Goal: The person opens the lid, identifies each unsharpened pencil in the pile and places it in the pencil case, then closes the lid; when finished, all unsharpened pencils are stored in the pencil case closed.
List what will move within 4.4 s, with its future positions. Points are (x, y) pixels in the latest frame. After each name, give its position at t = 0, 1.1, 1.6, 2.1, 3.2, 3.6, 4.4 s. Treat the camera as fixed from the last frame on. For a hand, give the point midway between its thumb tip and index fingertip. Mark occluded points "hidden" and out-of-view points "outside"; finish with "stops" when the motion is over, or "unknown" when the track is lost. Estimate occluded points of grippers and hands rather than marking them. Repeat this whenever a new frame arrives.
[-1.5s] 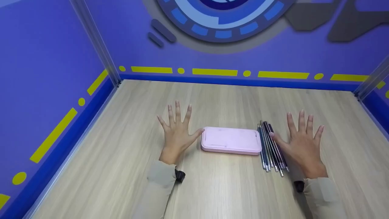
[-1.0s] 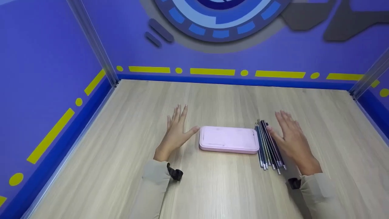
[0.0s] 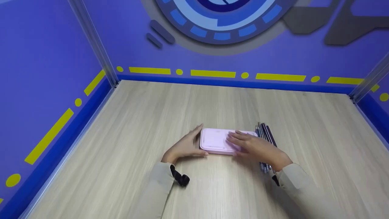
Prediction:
right hand: (233, 149) (234, 146) (233, 145) (230, 146) (236, 145) (245, 138) (251, 124)

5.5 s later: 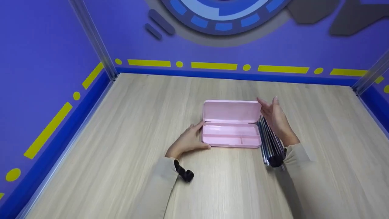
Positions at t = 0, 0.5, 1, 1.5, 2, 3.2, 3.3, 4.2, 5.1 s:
right hand: (266, 100) (265, 100) (260, 104) (261, 103) (263, 101) (278, 133) (279, 135) (280, 141) (282, 141)

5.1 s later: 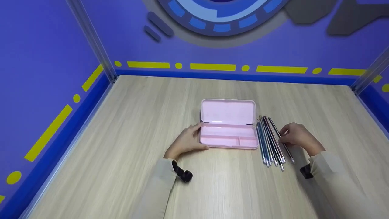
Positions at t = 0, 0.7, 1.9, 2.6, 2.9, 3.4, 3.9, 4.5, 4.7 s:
dark blue pencil: (281, 140) (282, 139) (270, 126) (250, 126) (243, 126) (235, 129) (230, 130) stops
right hand: (281, 141) (282, 140) (271, 127) (251, 127) (243, 128) (235, 131) (230, 132) stops

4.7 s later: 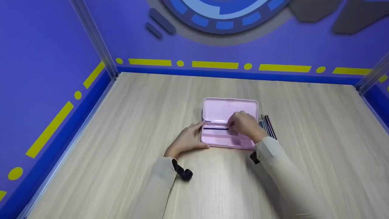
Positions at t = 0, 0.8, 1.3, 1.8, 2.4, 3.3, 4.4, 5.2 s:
red pencil: (277, 139) (277, 139) (277, 139) (277, 139) (279, 138) (281, 137) (260, 119) (239, 125)
right hand: (231, 129) (251, 126) (269, 129) (275, 135) (278, 136) (279, 136) (261, 122) (238, 126)

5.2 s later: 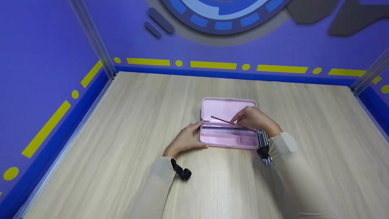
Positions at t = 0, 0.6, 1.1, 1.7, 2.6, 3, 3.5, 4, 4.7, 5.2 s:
red pencil: (238, 125) (229, 126) (228, 130) stops
dark silver-striped pencil: (272, 139) (272, 139) (272, 139) (272, 139) (272, 139) (273, 139) (277, 138) (276, 132) (261, 120) (245, 123)
right hand: (236, 126) (229, 130) (229, 131) (242, 125) (270, 130) (272, 136) (275, 136) (275, 132) (262, 123) (246, 126)

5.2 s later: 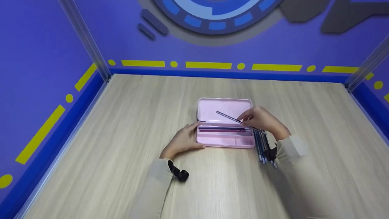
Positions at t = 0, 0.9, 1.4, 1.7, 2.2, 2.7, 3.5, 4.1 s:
dark silver-striped pencil: (241, 123) (226, 129) (224, 132) stops
right hand: (242, 125) (226, 132) (226, 133) (226, 133) (232, 130) (255, 126) (267, 138) (270, 139)

